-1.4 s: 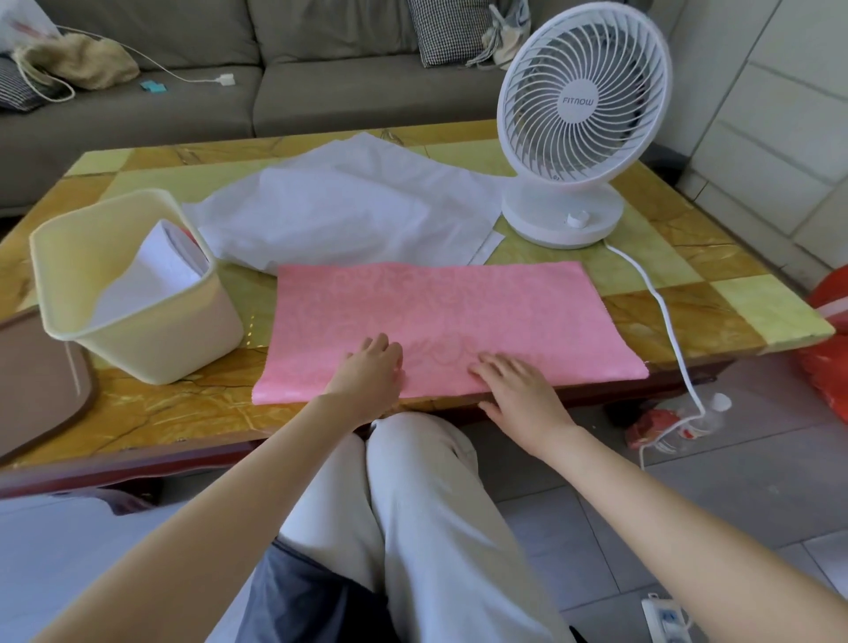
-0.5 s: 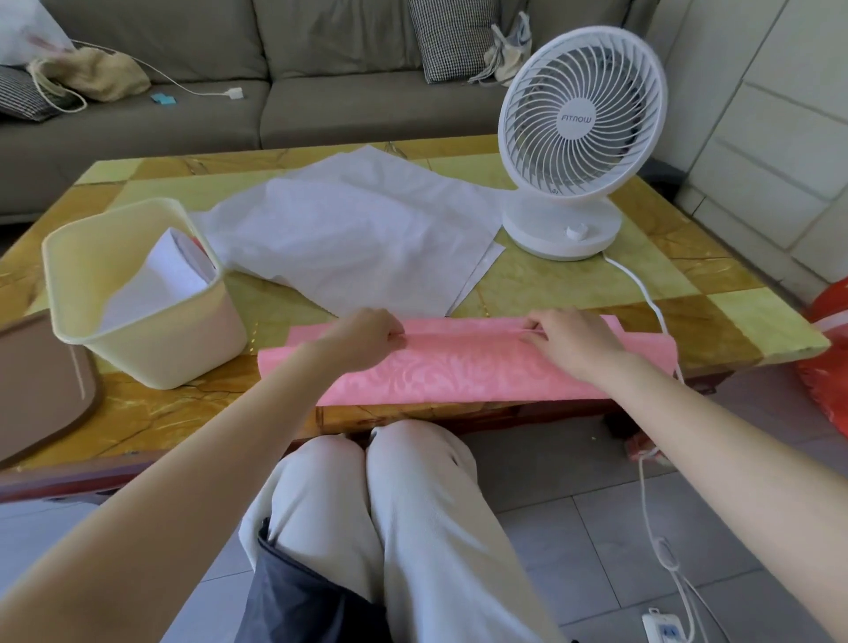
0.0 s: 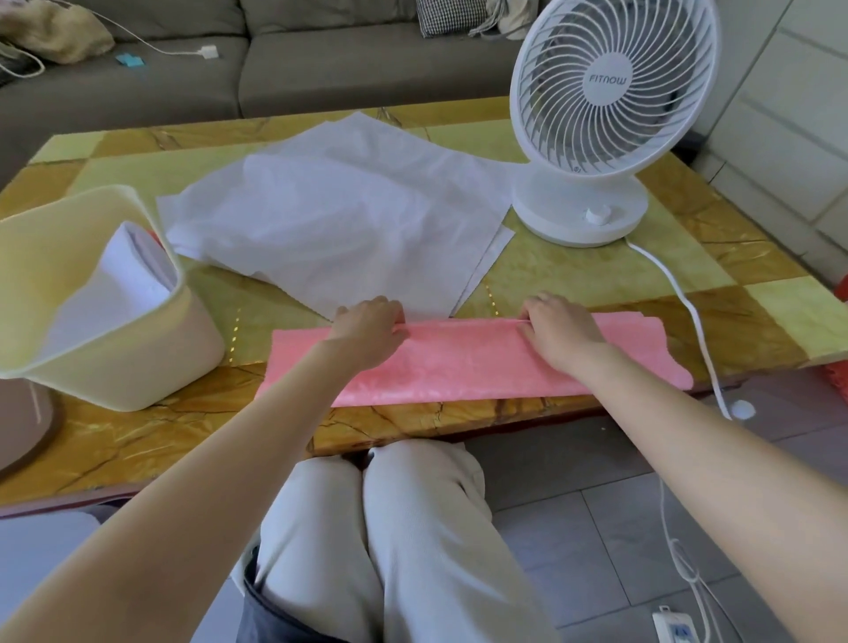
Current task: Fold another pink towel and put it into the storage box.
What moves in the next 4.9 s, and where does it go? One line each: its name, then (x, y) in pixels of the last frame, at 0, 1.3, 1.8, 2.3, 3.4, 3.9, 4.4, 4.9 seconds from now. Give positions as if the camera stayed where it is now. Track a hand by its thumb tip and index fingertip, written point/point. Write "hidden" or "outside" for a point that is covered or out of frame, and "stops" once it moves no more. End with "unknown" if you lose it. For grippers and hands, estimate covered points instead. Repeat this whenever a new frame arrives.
pink towel: (470, 358) (471, 350) (465, 357) (470, 357) (522, 351) (528, 349) (541, 349) (552, 359)
left hand: (406, 322)/(399, 319) (385, 333)/(390, 320) (307, 378)/(273, 342) (286, 373)/(271, 357) (424, 364)/(431, 338) (418, 348)/(408, 325) (439, 348)/(417, 336) (433, 355)/(419, 342)
right hand: (520, 315)/(525, 316) (410, 365)/(404, 335) (384, 385)/(386, 346) (381, 381)/(374, 351) (498, 372)/(510, 354) (516, 357)/(547, 331) (539, 358)/(552, 335) (535, 369)/(514, 322)

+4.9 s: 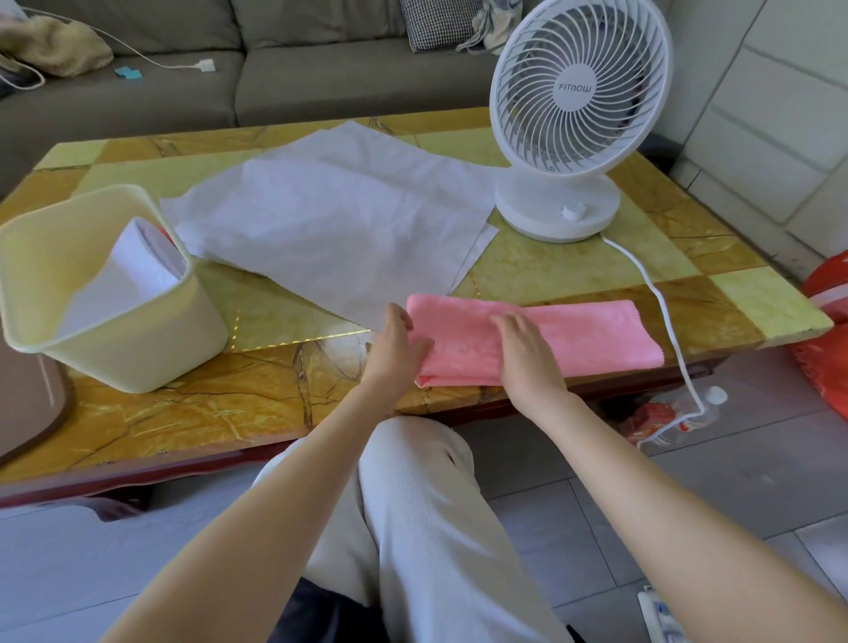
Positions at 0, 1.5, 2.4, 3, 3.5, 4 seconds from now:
pink towel: (530, 339) (380, 344) (448, 361) (444, 370) (438, 390) (396, 380)
left hand: (422, 338)/(409, 326) (357, 272)/(345, 247) (431, 398)/(420, 365) (424, 389)/(417, 380) (390, 373)/(389, 348) (335, 364)/(337, 332)
right hand: (516, 350)/(496, 308) (385, 323)/(372, 302) (486, 369)/(498, 377) (473, 344)/(480, 303) (469, 389)/(495, 361) (433, 335)/(459, 326)

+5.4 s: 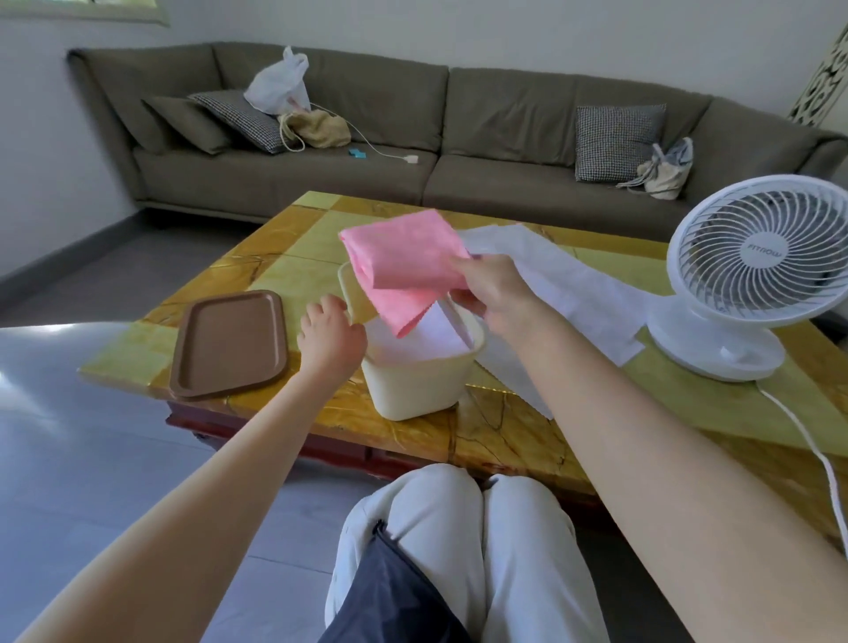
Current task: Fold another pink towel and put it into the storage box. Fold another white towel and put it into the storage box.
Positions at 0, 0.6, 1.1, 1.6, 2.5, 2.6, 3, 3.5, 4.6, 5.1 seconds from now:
pink towel: (404, 262) (414, 330) (383, 285) stops
white towel: (556, 294) (556, 294) (556, 294) (530, 309) (518, 310) (518, 312) (524, 309) (555, 332) (591, 433) (592, 370)
cream plastic storage box: (413, 345) (412, 342) (420, 337) (412, 319) (369, 292) stops
left hand: (351, 325)/(341, 304) (354, 323)/(347, 301) (372, 316)/(378, 295) (440, 333)/(445, 329) (475, 384)/(497, 355) (487, 402)/(500, 378) (486, 400)/(511, 361) (519, 379)/(532, 381) (518, 452)/(499, 454) (541, 295)/(536, 300)
right hand: (449, 264)/(441, 266) (466, 329)/(457, 333) (477, 354)/(477, 328) (522, 415)/(523, 394) (528, 412)/(524, 392) (538, 419)/(537, 408) (552, 401)/(555, 412) (662, 464)/(660, 439) (682, 514)/(687, 517) (704, 339)/(705, 336)

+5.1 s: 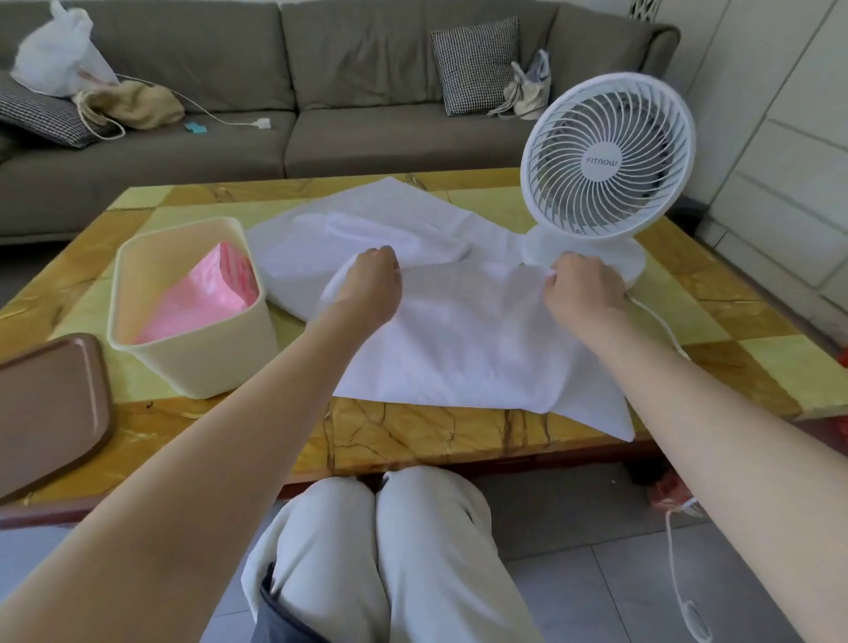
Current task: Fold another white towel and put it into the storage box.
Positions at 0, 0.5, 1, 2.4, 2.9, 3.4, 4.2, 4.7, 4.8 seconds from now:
white towel: (464, 331) (449, 330) (459, 335) (493, 391) (488, 380) (483, 394) (450, 401) (470, 402) (468, 404)
left hand: (388, 266)/(388, 271) (473, 352)/(479, 331) (487, 391)/(487, 376) (429, 345)/(417, 320) (433, 286)/(430, 284) (424, 300)/(422, 305) (380, 306)/(377, 315) (459, 353)/(469, 332) (463, 353)/(469, 336)
right hand: (558, 272)/(562, 268) (521, 341)/(540, 308) (598, 381)/(605, 383) (496, 345)/(500, 319) (526, 302)/(532, 302) (520, 325)/(519, 322) (476, 315)/(481, 318) (503, 327)/(512, 323) (532, 324)/(542, 323)

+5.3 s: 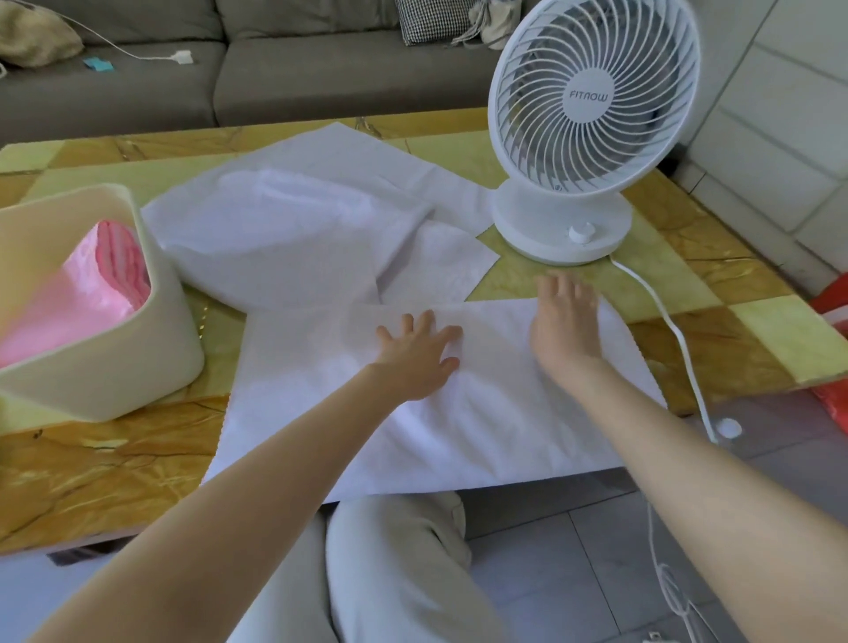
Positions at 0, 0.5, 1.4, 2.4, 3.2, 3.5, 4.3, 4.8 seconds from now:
white towel: (437, 400) (442, 393) (444, 395) (452, 388) (441, 377) (443, 374) (453, 371) (447, 379)
left hand: (454, 353)/(454, 324) (439, 426)/(434, 396) (388, 447)/(407, 437) (368, 348)/(366, 343) (365, 341)/(363, 337) (356, 336)/(360, 332) (305, 373)/(331, 352) (264, 412)/(246, 373)
right hand: (549, 317)/(543, 288) (462, 432)/(462, 404) (533, 495)/(514, 466) (539, 324)/(546, 325) (482, 326)/(491, 326) (479, 323)/(490, 314) (393, 386)/(382, 364) (351, 407)/(344, 377)

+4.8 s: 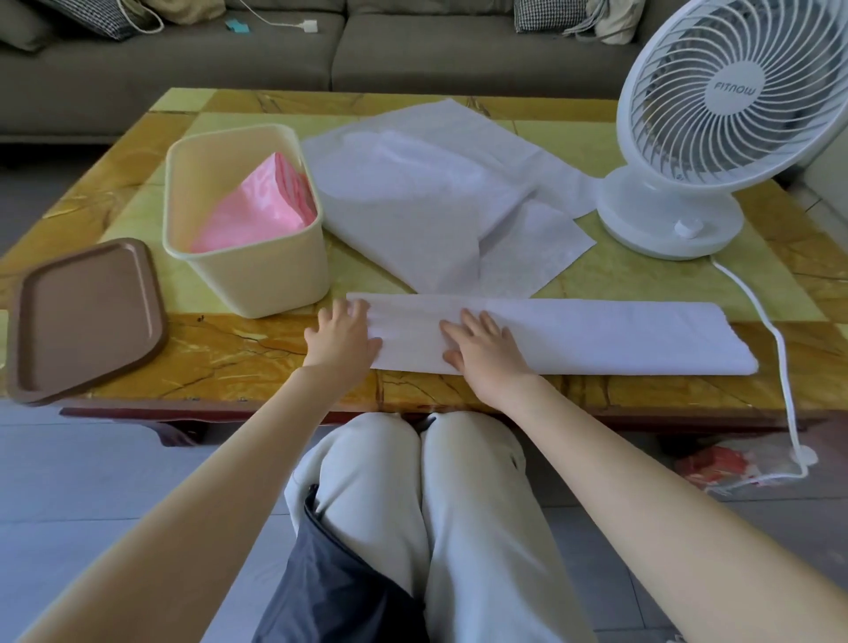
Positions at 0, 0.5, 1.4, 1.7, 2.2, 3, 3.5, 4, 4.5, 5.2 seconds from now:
white towel: (541, 337) (541, 336) (556, 338) (573, 335) (570, 327) (579, 339) (595, 339) (598, 339) (490, 324) (483, 324)
left hand: (377, 335)/(364, 301) (375, 343)/(323, 320) (460, 259)/(459, 276) (484, 305)/(475, 306) (460, 337)/(448, 310) (479, 354)/(490, 321) (492, 344)/(494, 305) (498, 316)/(473, 291) (412, 256)/(393, 233) (473, 371)/(475, 324)
right hand: (450, 346)/(444, 320) (446, 359)/(434, 354) (471, 251)/(455, 292) (494, 307)/(490, 314) (509, 265)/(509, 272) (565, 335)/(572, 350) (588, 314)/(574, 295) (572, 377)/(558, 326) (430, 343)/(425, 326) (532, 328)/(534, 352)

